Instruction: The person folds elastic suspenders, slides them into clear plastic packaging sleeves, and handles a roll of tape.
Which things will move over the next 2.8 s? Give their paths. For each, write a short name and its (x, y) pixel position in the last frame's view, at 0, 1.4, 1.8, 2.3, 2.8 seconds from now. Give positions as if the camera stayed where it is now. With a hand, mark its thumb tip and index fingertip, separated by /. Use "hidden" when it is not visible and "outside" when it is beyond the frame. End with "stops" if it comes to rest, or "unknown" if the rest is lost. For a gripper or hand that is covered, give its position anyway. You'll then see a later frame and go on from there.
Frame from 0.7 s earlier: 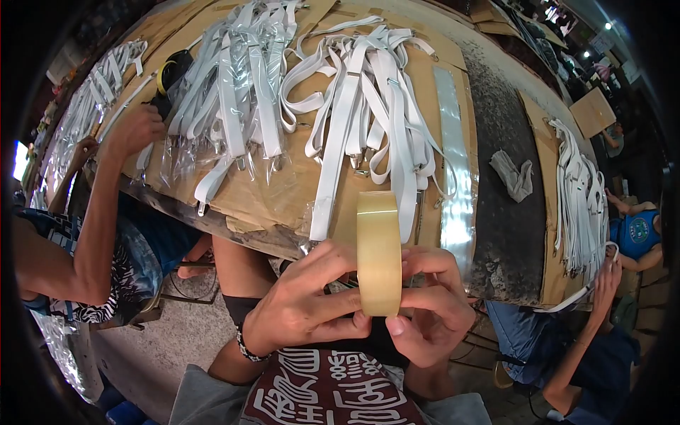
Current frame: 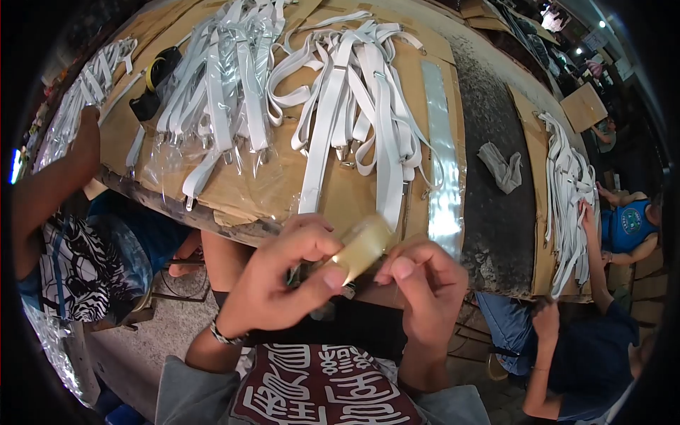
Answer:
roll of clear yellowish tape: (359, 251) (314, 299) (313, 293) (318, 298) (324, 300)
left hand: (338, 278)/(337, 265) (295, 252)/(343, 238) (301, 239)/(341, 238) (313, 246)/(350, 240) (321, 263)/(358, 250)
right hand: (390, 274)/(394, 264) (337, 321)/(344, 298) (340, 313)/(342, 293) stops

